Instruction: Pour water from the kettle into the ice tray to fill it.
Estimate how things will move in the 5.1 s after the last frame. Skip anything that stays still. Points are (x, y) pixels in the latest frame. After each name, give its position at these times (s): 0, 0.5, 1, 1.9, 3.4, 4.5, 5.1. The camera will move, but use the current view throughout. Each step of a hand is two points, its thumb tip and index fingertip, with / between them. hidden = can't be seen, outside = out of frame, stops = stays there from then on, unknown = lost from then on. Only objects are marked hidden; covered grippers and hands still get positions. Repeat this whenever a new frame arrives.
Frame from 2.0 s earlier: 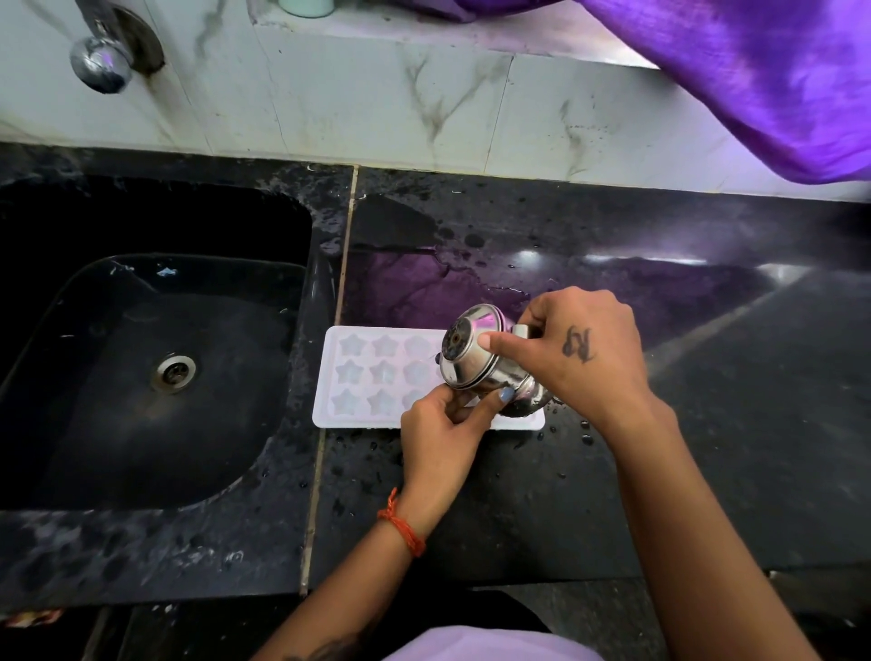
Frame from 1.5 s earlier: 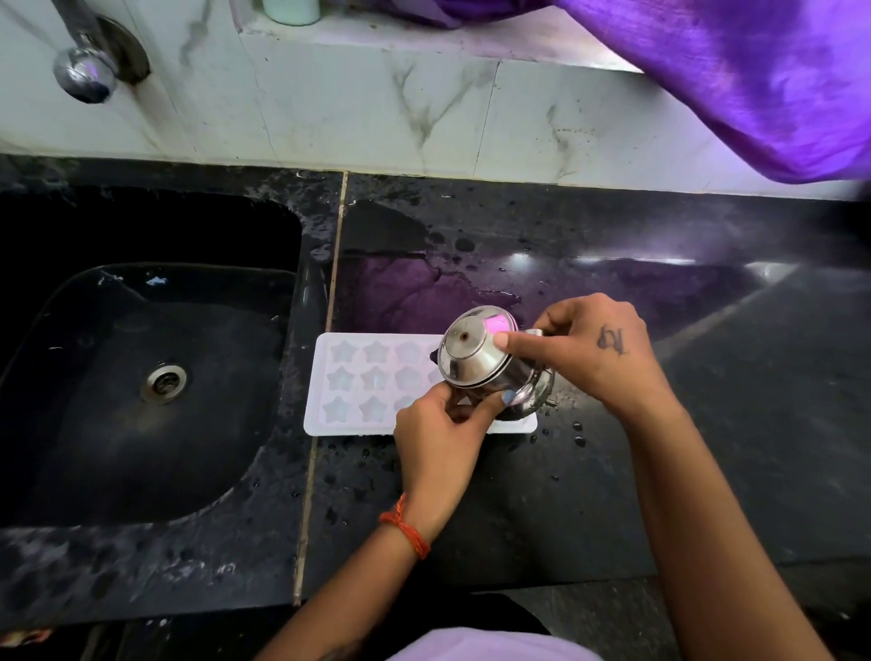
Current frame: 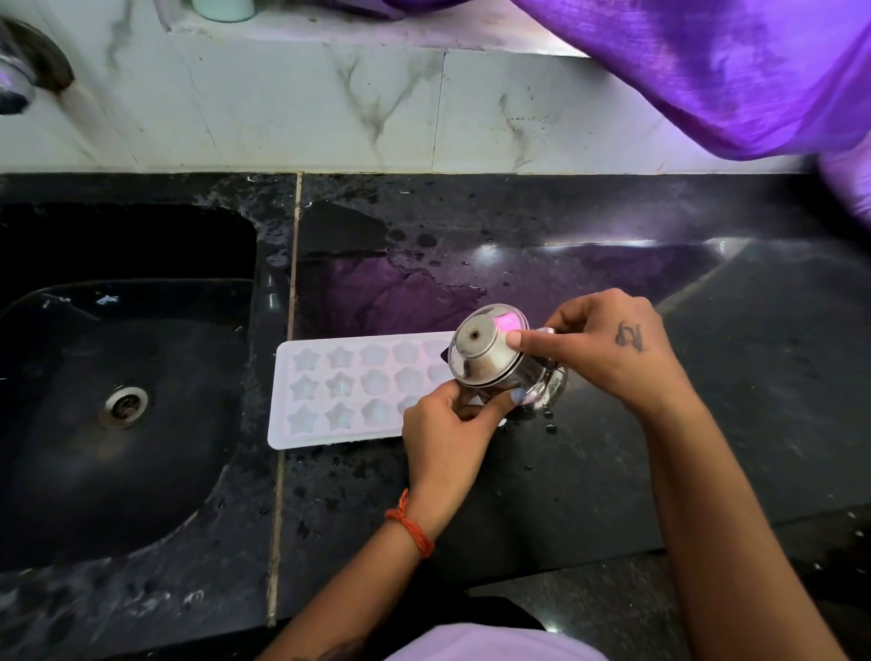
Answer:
small steel kettle: (504, 357) (519, 368) (520, 367) (548, 368) (434, 355) (367, 378) (397, 384)
left hand: (525, 385)/(499, 387) (536, 401)/(523, 395) (542, 396)/(523, 392) (558, 402)/(547, 394) (460, 376)/(434, 385) (392, 405)/(383, 403) (428, 409)/(414, 409)
right hand: (501, 327)/(541, 352) (506, 337)/(555, 359) (509, 336)/(555, 359) (541, 335)/(590, 361) (427, 320)/(470, 340) (345, 352)/(395, 362) (374, 355)/(420, 368)

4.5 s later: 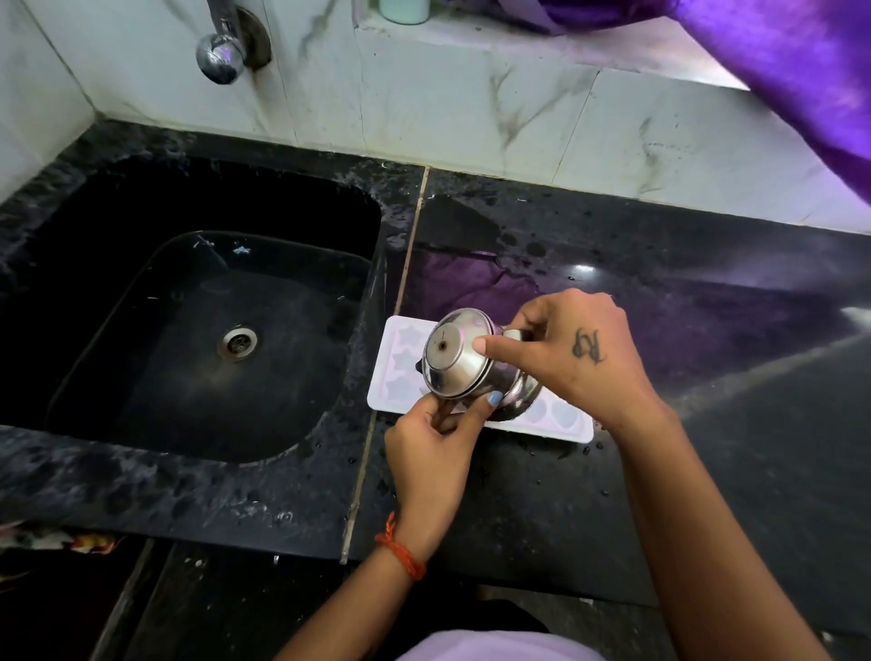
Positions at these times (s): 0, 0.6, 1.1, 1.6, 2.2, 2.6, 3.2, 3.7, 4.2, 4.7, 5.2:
small steel kettle: (478, 363) (505, 374) (507, 375) (536, 375) (556, 389) (562, 389) (581, 393) (584, 394) (598, 396) (621, 402) (620, 407)
left hand: (494, 393)/(482, 390) (527, 406)/(509, 403) (523, 410)/(517, 401) (559, 405)/(538, 403) (574, 424)/(559, 419) (589, 421)/(567, 418) (607, 428)/(580, 423) (594, 432)/(587, 424) (622, 429)/(601, 428) (645, 438)/(616, 436) (628, 446)/(623, 437)
right hand: (470, 333)/(511, 353) (494, 342)/(536, 364) (493, 339)/(546, 364) (534, 341)/(569, 365) (547, 351)/(595, 376) (557, 355)/(595, 378) (580, 360)/(618, 389) (579, 357)/(623, 382) (601, 363)/(632, 388) (623, 369)/(660, 401) (616, 369)/(668, 405)

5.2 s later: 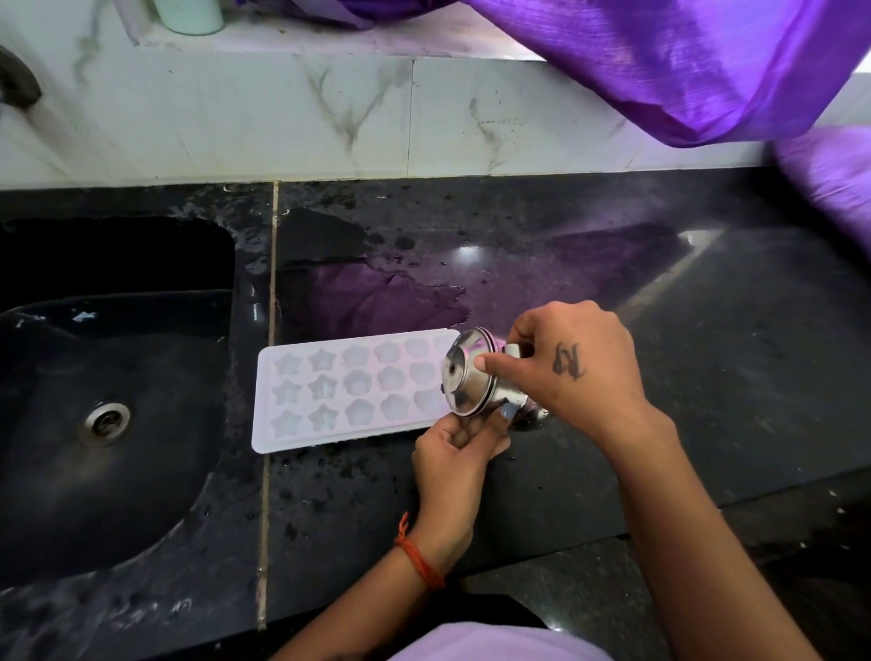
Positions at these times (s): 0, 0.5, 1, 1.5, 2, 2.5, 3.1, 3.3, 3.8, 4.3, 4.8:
small steel kettle: (491, 379) (497, 378) (523, 381) (529, 382) (535, 384) (520, 361) (379, 294) (336, 270) (300, 212) stops
left hand: (510, 412)/(505, 404) (523, 406)/(507, 407) (535, 414)/(526, 406) (539, 417)/(535, 406) (548, 416)/(544, 407) (534, 390)/(520, 388) (397, 327)/(344, 284) (352, 304)/(300, 260) (317, 239)/(264, 205) (319, 228)/(271, 199) (306, 269)/(243, 226)
right hand: (475, 346)/(525, 366) (489, 349)/(530, 368) (516, 350)/(556, 373) (511, 350)/(568, 374) (521, 351)/(567, 370) (523, 330)/(555, 352) (401, 269)/(419, 287) (361, 248)/(378, 262) (322, 194)/(333, 205) (321, 190)/(334, 190) (352, 235)/(377, 206)

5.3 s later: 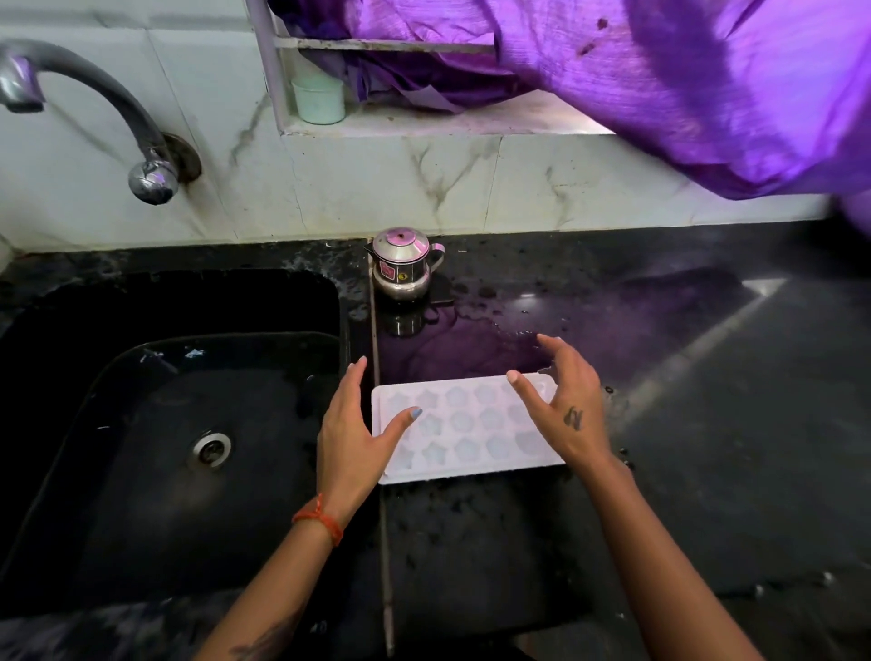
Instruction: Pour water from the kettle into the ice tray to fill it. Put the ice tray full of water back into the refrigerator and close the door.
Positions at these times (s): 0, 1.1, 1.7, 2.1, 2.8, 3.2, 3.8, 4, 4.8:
white ice tray: (472, 427) (465, 425) (380, 442) (247, 580) outside hidden hidden hidden hidden
left hand: (418, 408)/(361, 355) (359, 454)/(371, 423) (261, 528)/(263, 490) outside unknown
right hand: (510, 370)/(536, 338) (555, 409)/(554, 396) (467, 384)/(459, 369) (340, 449)/(323, 428) outside unknown

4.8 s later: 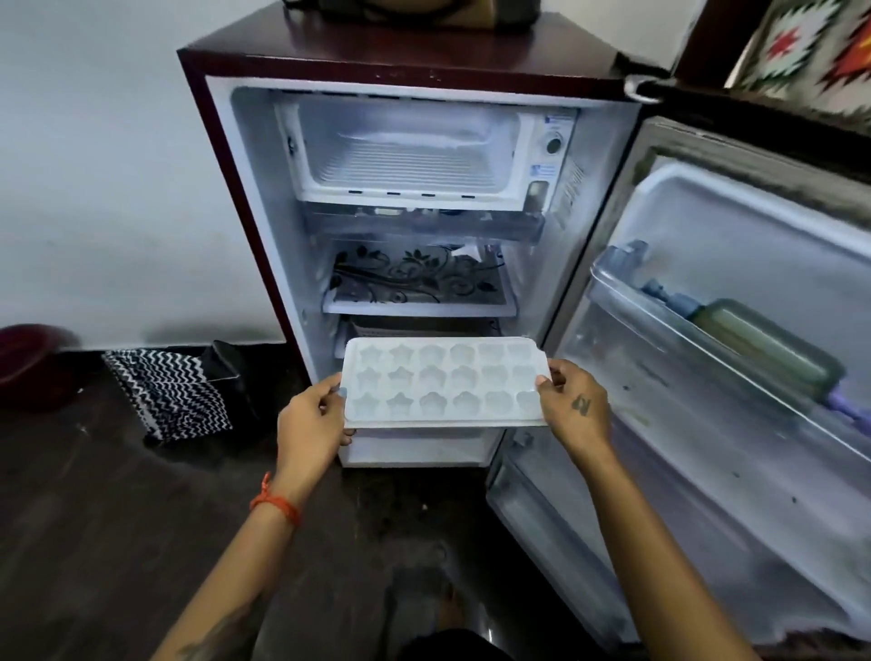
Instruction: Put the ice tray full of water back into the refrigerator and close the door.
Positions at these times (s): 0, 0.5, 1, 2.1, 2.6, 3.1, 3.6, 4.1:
white ice tray: (445, 382) (418, 303) (414, 250) (411, 166) stops
left hand: (335, 390)/(348, 369) (323, 312)/(329, 299) (325, 250)/(327, 243) (337, 176)/(345, 165) (341, 176)/(340, 165) (361, 179)/(341, 163) (386, 219)/(362, 192) (411, 291)/(380, 261)
right hand: (544, 377)/(538, 366) (502, 294)/(500, 294) (488, 239)/(490, 234) (478, 162)/(478, 167) (477, 164)/(478, 172) (455, 168)/(469, 159) (431, 208)/(440, 186) (436, 287)/(444, 257)

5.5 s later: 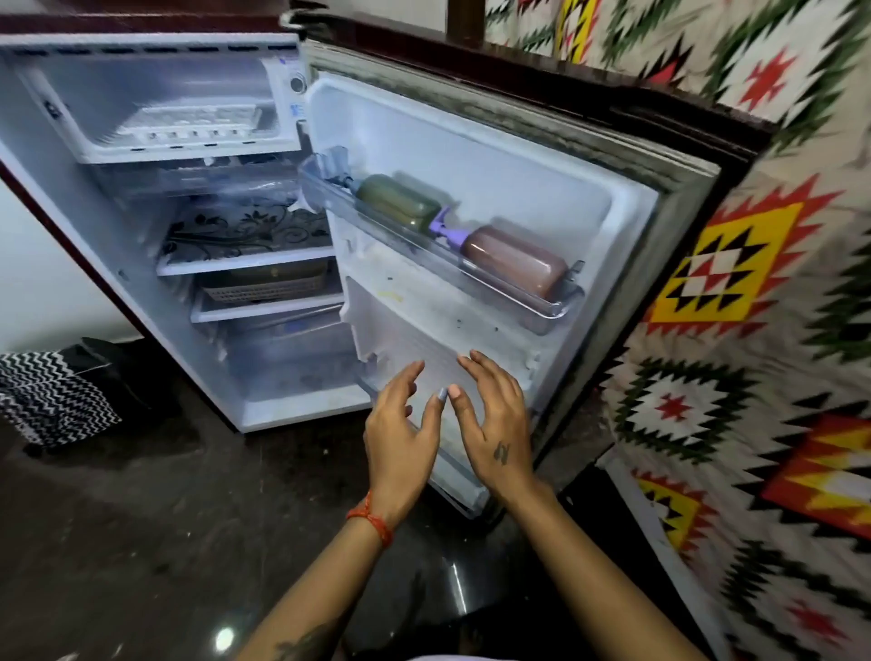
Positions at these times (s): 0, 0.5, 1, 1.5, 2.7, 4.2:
maroon refrigerator door: (463, 293) (463, 293) (451, 295) (433, 310) (322, 321) (297, 265)
left hand: (440, 392)/(422, 359) (570, 389)/(543, 347) (578, 371)/(540, 326) (534, 384)/(502, 351) (194, 472)/(146, 435) outside
right hand: (453, 383)/(457, 352) (617, 366)/(624, 341) (644, 320)/(655, 296) (620, 358)/(619, 331) (234, 475)/(254, 418) (40, 323)/(58, 279)

